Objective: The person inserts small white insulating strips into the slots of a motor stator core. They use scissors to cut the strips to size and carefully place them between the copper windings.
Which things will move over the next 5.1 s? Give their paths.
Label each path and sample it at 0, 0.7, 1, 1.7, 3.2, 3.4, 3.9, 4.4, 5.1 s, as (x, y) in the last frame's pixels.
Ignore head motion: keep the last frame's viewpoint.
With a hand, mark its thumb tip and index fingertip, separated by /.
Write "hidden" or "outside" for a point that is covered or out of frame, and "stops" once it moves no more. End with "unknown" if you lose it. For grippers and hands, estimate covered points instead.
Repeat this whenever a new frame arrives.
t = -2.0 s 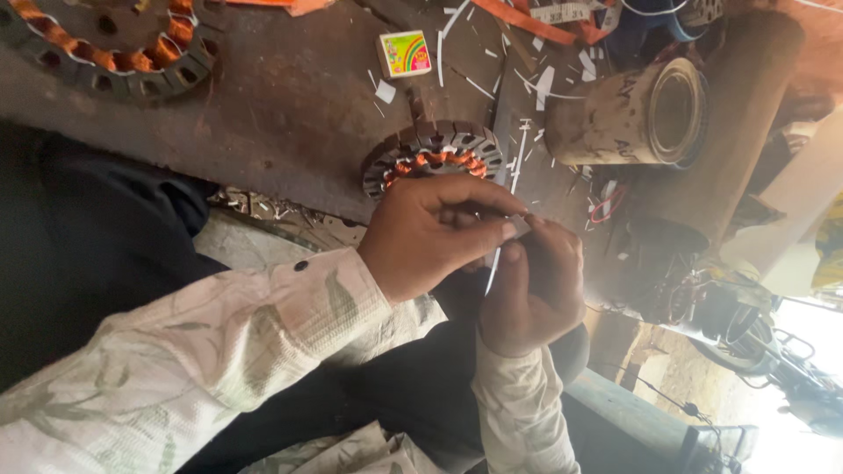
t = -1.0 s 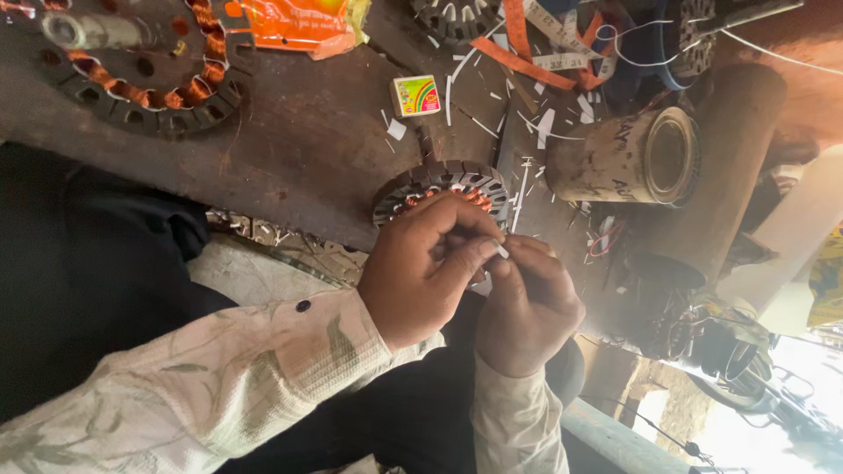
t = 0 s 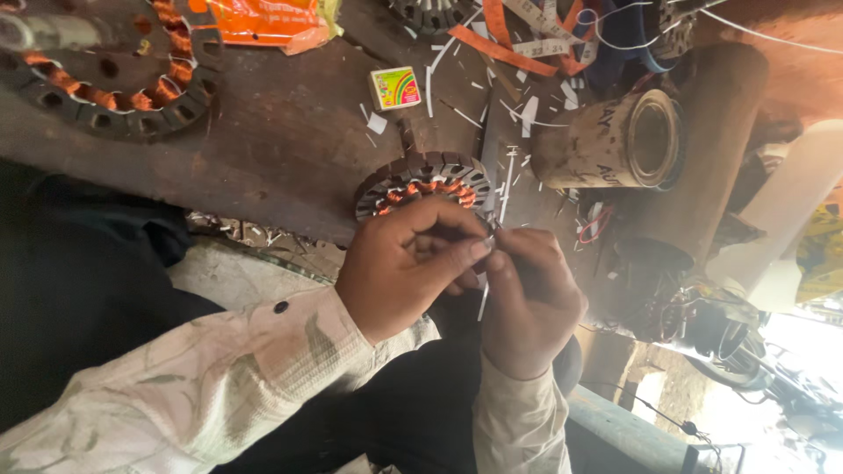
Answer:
small folded white insulating piece: (489, 241) hidden hidden (479, 254) (521, 254) (510, 256) (483, 263) (491, 272) (486, 262)
left hand: (475, 251)/(476, 241) (491, 268)/(493, 211) (483, 250)/(488, 245) (465, 247)/(469, 242) (471, 285)/(468, 273) (463, 262)/(452, 238) (481, 270)/(482, 252) (479, 265)/(480, 257) (474, 258)/(476, 253)
right hand: (490, 256)/(500, 236) (497, 268)/(502, 248) (494, 255)/(517, 248) (480, 263)/(491, 255) (527, 261)/(531, 250) (480, 257)/(481, 244) (479, 270)/(494, 265) (489, 275)/(502, 258) (487, 265)/(497, 259)

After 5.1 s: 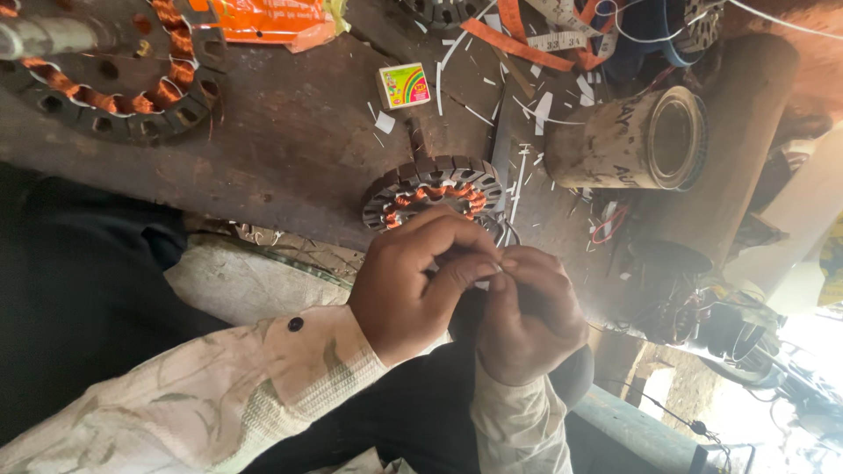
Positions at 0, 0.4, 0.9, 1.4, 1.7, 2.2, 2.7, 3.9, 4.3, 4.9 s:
small copper-wound stator with dark shaft: (433, 199) (433, 199) (433, 199) (438, 202) (435, 220) (445, 233) (447, 233) (443, 235) (442, 238) (444, 242)
small folded white insulating piece: (498, 267) (495, 254) (503, 238) (510, 224) (477, 228) (474, 237) (478, 241) (478, 239) (475, 242) (471, 247)
left hand: (485, 264)/(487, 258) (481, 246)/(485, 240) (440, 171)/(445, 138) (460, 208)/(448, 166) (461, 238)/(457, 198) (457, 246)/(463, 209) (460, 247)/(467, 214) (461, 247)/(464, 212) (462, 250)/(463, 213) (458, 251)/(458, 218)
right hand: (498, 269)/(509, 263) (485, 276)/(503, 254) (569, 244)/(570, 238) (506, 232)/(530, 219) (480, 236)/(489, 236) (481, 243)/(482, 243) (484, 245)/(486, 248) (483, 245)/(491, 240) (488, 246)/(493, 236) (490, 252)/(482, 242)

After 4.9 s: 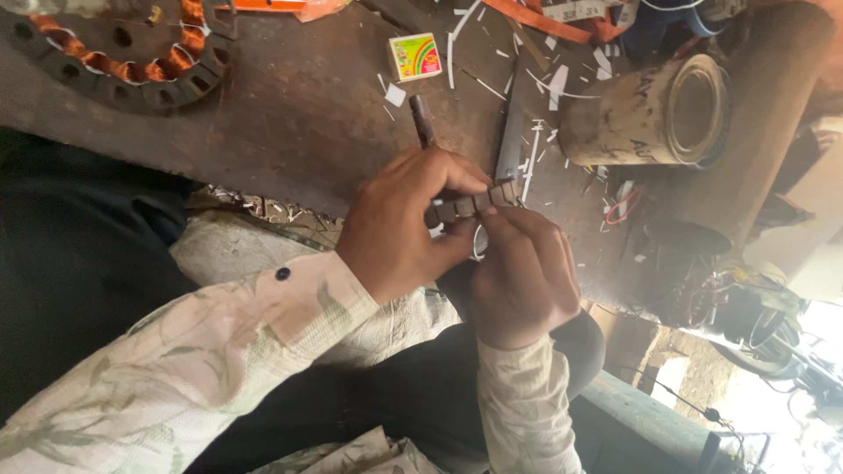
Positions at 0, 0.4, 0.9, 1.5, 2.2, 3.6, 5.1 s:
small copper-wound stator with dark shaft: (454, 209) (446, 205) (442, 206) (439, 205) (440, 206) (428, 238) (434, 272)
small folded white insulating piece: (481, 217) (478, 219) (473, 221) (455, 218) (450, 218) hidden hidden
left hand: (468, 221)/(469, 187) (466, 220)/(464, 184) (465, 231)/(464, 189) (460, 226)/(459, 187) (457, 227)/(463, 188) (437, 251)/(448, 198) (435, 289)/(438, 256)
right hand: (500, 224)/(492, 212) (524, 222)/(545, 190) (488, 231)/(509, 181) (482, 223)/(501, 189) (476, 216)/(501, 189) (460, 251)/(466, 256) (501, 273)/(504, 261)

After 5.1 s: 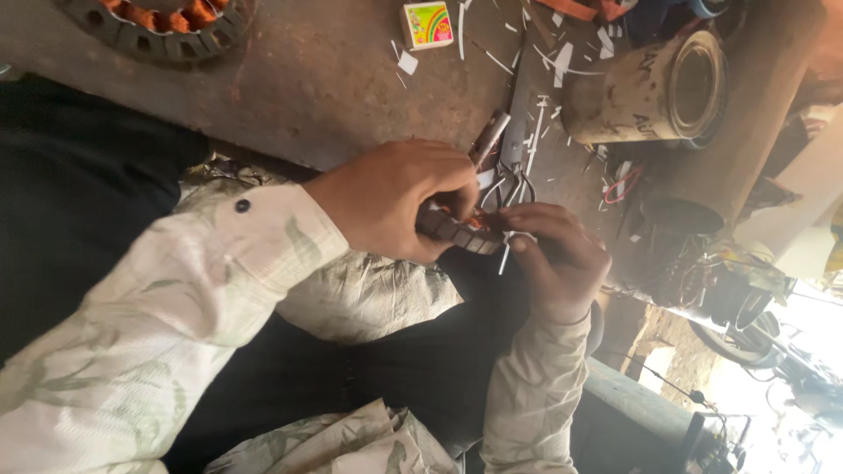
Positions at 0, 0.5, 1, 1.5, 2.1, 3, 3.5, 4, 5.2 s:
small copper-wound stator with dark shaft: (448, 226) (438, 242) (439, 244) (442, 242) (443, 243) (457, 147) (440, 119) (441, 119) (432, 103)
yellow-green matchbox: (428, 25) (428, 25) (428, 25) (428, 25) (428, 25) (428, 25) (428, 25) (428, 25) outside
left hand: (447, 245)/(453, 210) (426, 269)/(436, 238) (424, 270)/(432, 241) (433, 265)/(435, 234) (438, 269)/(433, 236) (465, 185)/(486, 108) (444, 120)/(452, 63) (445, 144)/(457, 94) (427, 105)/(434, 87)
right hand: (511, 234)/(515, 222) (466, 264)/(472, 245) (475, 257)/(475, 243) (485, 251)/(485, 239) (481, 263)/(483, 251) (513, 187)/(523, 158) (473, 150)/(522, 111) (473, 141)/(497, 132) (470, 123)/(479, 100)

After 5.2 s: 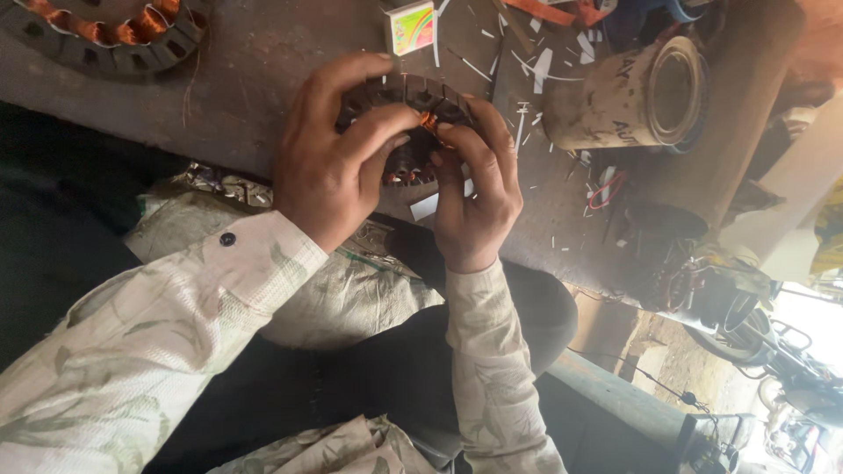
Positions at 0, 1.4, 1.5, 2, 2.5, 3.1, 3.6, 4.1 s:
large black scissors: (503, 112) (503, 112) (503, 112) (503, 112) (503, 112) (503, 112) (508, 166) (561, 283)
long white insulating strip: (431, 204) (431, 204) (431, 204) (431, 204) (431, 204) (431, 204) (449, 205) (514, 211)
left hand: (398, 135)/(403, 120) (404, 134)/(390, 117) (402, 136)/(392, 118) (412, 137)/(412, 114) (405, 127)/(419, 109) (446, 250)/(466, 238) (405, 248)/(417, 233) (485, 203)/(477, 194)
right hand: (443, 149)/(449, 129) (426, 168)/(433, 136) (427, 168)/(433, 139) (440, 166)/(448, 134) (445, 159)/(446, 126) (486, 209)/(523, 167) (504, 220)/(544, 170) (554, 338)/(525, 278)

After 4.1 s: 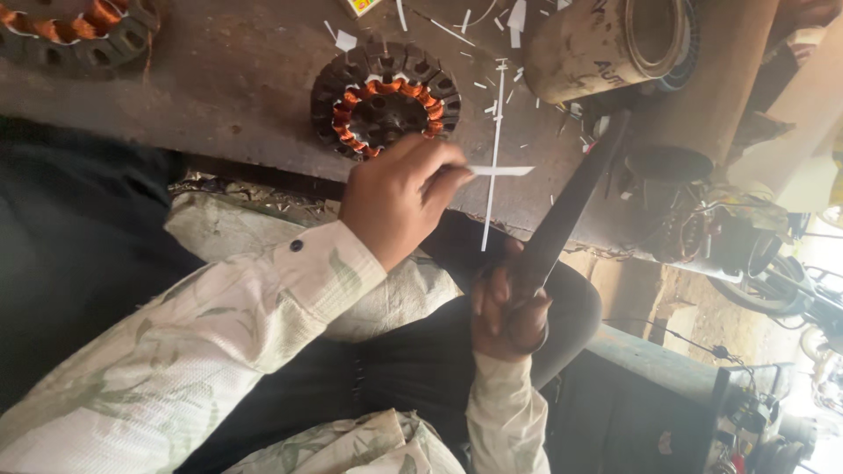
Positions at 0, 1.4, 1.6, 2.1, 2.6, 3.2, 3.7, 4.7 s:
large black scissors: (551, 237) (491, 238) (491, 237) (505, 236) (481, 234) (481, 232) (478, 233) (475, 231)
long white insulating strip: (498, 171) (543, 163) (490, 110) stops
small square white insulating piece: hidden hidden (502, 164) (518, 159) (508, 154) (502, 153) (500, 154) (477, 144)
left hand: (468, 168)/(459, 158) (496, 173)/(495, 158) (497, 172)/(496, 160) (520, 180)/(510, 166) (498, 161)/(500, 141) (493, 164)/(494, 142) (493, 164)/(494, 143) (479, 150)/(490, 136)
right hand: (557, 299)/(523, 243) (454, 307)/(461, 248) (450, 302)/(461, 247) (467, 310)/(469, 243) (454, 311)/(455, 241) stops

